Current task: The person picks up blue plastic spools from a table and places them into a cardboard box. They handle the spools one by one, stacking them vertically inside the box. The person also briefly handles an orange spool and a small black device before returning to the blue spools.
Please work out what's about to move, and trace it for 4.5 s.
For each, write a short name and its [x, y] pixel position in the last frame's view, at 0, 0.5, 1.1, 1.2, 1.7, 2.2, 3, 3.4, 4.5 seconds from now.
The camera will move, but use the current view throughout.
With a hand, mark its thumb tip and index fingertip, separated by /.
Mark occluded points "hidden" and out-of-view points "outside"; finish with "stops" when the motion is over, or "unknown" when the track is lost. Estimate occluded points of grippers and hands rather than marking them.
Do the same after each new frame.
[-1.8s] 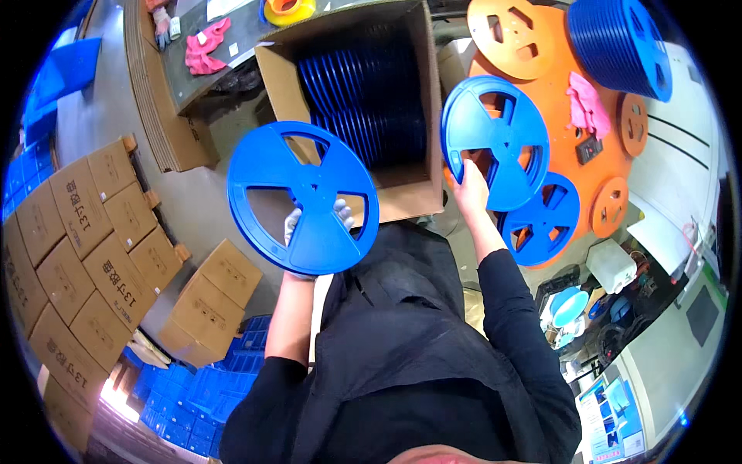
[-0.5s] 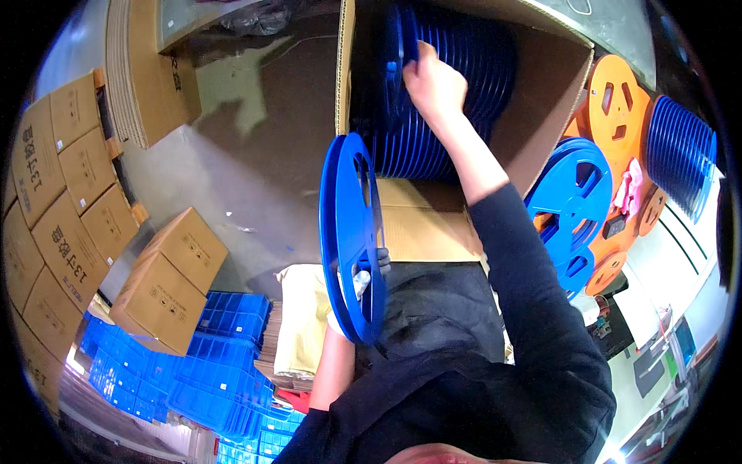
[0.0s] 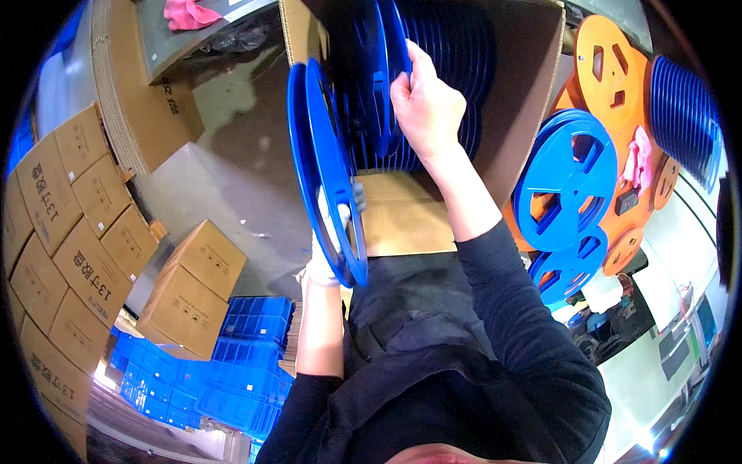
blue plastic spool: [328, 174] [335, 115] [345, 135] [345, 135] [345, 135] hidden hidden hidden hidden
blue plastic spool: [388, 72] [368, 74] hidden hidden hidden hidden hidden hidden hidden
blue plastic spool: [568, 182] [568, 182] [568, 182] [568, 182] [566, 193] [568, 290] [521, 291] [473, 182] [413, 260]
left hand: [346, 206]/[344, 179] [348, 132]/[344, 112] [363, 223]/[355, 208] [366, 229]/[358, 213] [383, 248]/[376, 228] [382, 258]/[379, 237] [333, 256]/[333, 220] [185, 195]/[192, 156] [365, 261]/[426, 227]
right hand: [402, 74]/[410, 44] [381, 96]/[388, 69] [522, 226]/[552, 210] [518, 236]/[546, 218] [525, 226]/[538, 216] [595, 322]/[591, 315] [562, 310]/[557, 310] [549, 261]/[542, 253] [542, 277]/[544, 252]

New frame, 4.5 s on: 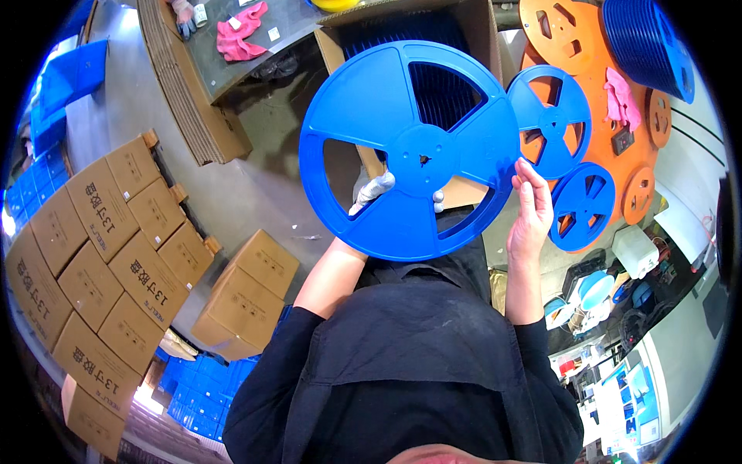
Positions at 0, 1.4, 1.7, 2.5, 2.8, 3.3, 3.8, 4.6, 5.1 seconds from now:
blue plastic spool: [412, 151] [332, 113] [335, 112] [333, 125] [335, 122] [354, 113] [358, 98] hidden hidden
blue plastic spool: hidden [347, 67] [347, 67] [381, 69] [373, 70] [373, 85] [380, 81] hidden hidden
left hand: [389, 171]/[431, 159] [355, 142]/[343, 135] [355, 140]/[346, 135] [354, 157]/[345, 148] [355, 151]/[349, 144] [366, 138]/[358, 127] [367, 112]/[357, 103] [387, 189]/[382, 177] [364, 184]/[360, 169]
right hand: [527, 181]/[525, 164] [356, 86]/[362, 70] [356, 80]/[359, 69] [408, 73]/[408, 55] [395, 80]/[395, 64] [394, 91]/[394, 78] [399, 90]/[399, 78] [491, 165]/[507, 143] [507, 168]/[516, 151]

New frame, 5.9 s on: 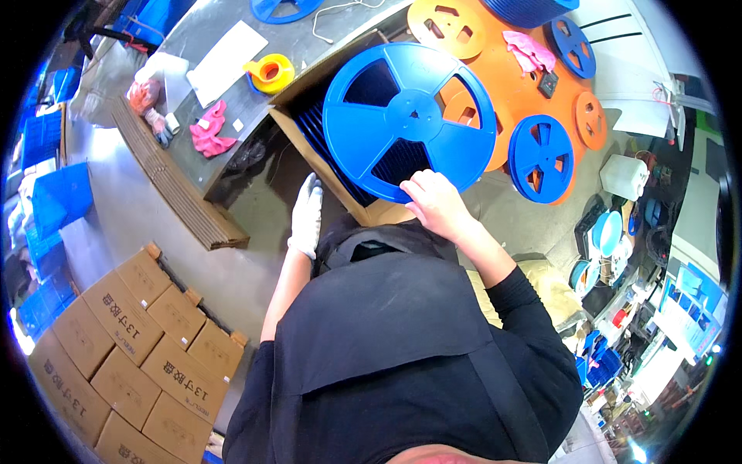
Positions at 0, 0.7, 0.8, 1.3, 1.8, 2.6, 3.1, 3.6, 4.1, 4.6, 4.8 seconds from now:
blue plastic spool: [410, 121] [384, 124] [383, 125] [373, 130] [368, 135] [351, 155] [355, 153] [352, 120] [360, 143] [358, 164] [356, 171]
left hand: [319, 188]/[313, 175] [308, 188]/[306, 178] [307, 189]/[305, 178] [301, 192]/[297, 179] [291, 201]/[288, 188] [340, 168]/[335, 160] [262, 183]/[260, 184] [248, 222]/[245, 219] [317, 196]/[300, 175] [347, 186]/[389, 174] [348, 191]/[389, 178]
right hand: [411, 206]/[407, 190] [396, 208]/[394, 204] [396, 210]/[392, 202] [474, 146]/[456, 145] [464, 149]/[451, 146] [454, 158]/[426, 168] [457, 154]/[435, 159] [447, 125]/[431, 126] [454, 140]/[428, 146] [457, 152]/[443, 127] [485, 133]/[476, 120]

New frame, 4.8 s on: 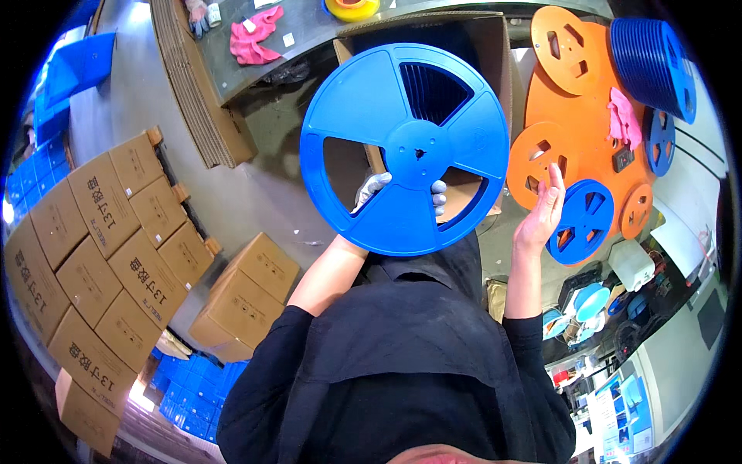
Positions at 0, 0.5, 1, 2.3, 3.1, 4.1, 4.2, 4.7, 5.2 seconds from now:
blue plastic spool: [406, 151] [348, 184] [373, 164] [384, 132] hidden hidden hidden hidden hidden
blue plastic spool: hidden hidden hidden hidden [665, 70] [576, 94] [566, 95] [554, 88] [582, 112]
left hand: [388, 172]/[437, 176] [366, 202]/[365, 188] [386, 178]/[384, 169] [364, 179]/[336, 163] [347, 175]/[320, 159] [376, 178]/[356, 155] [371, 177]/[350, 153] [362, 176]/[343, 151] [401, 114]/[406, 103]
right hand: [553, 185]/[551, 165] [411, 170]/[400, 152] [408, 160]/[385, 152] [465, 154]/[473, 141] [637, 55]/[657, 59] [538, 181]/[544, 164] [529, 189]/[534, 169] [509, 184]/[514, 164] [496, 185]/[493, 174]

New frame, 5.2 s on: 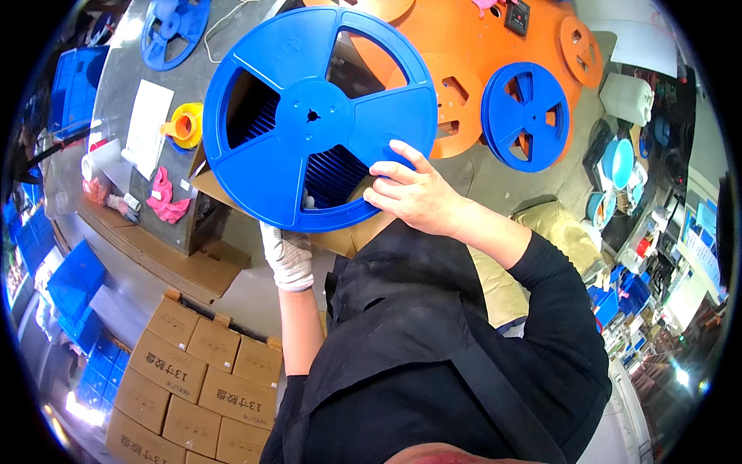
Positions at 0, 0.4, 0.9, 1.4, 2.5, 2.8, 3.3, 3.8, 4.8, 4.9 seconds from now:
blue plastic spool: [319, 118] [322, 121] [356, 136] [345, 152] [365, 186] [385, 187] [362, 186] [347, 194] [287, 246] [286, 241]
left hand: [268, 214]/[273, 192] [274, 217]/[271, 196] [282, 241]/[253, 216] [275, 249]/[246, 229] [368, 211]/[374, 183] [362, 213]/[380, 187] [348, 201]/[379, 183] [330, 210]/[368, 185] [303, 246]/[292, 239] [305, 242]/[294, 236]
right hand: [386, 199]/[372, 195] [386, 210]/[371, 200] [462, 127]/[434, 122] [454, 134]/[430, 132] [352, 287]/[329, 253] [376, 265]/[360, 247] [401, 203]/[388, 186] [354, 157]/[350, 106] [297, 179]/[273, 172] [287, 179]/[263, 179]

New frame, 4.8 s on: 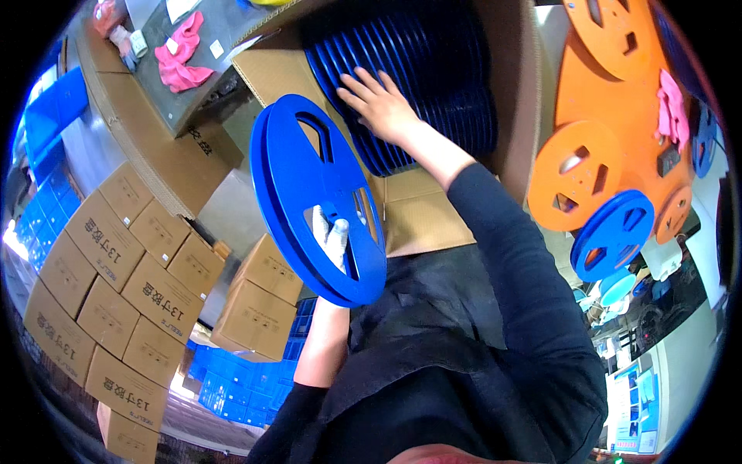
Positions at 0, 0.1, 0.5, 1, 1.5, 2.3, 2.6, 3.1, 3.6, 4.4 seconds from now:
blue plastic spool: [320, 201] [321, 192] [320, 145] [327, 83] hidden hidden hidden hidden hidden hidden
left hand: [346, 218]/[328, 192] [349, 213]/[331, 189] [345, 157]/[340, 146] [319, 148]/[306, 129] [461, 138]/[460, 100] [565, 53]/outside [566, 57]/[548, 3] stops
right hand: [365, 116]/[344, 90] [349, 106]/[322, 88] [362, 101]/[339, 84] [354, 92]/[332, 84] [593, 131]/[597, 121] unknown

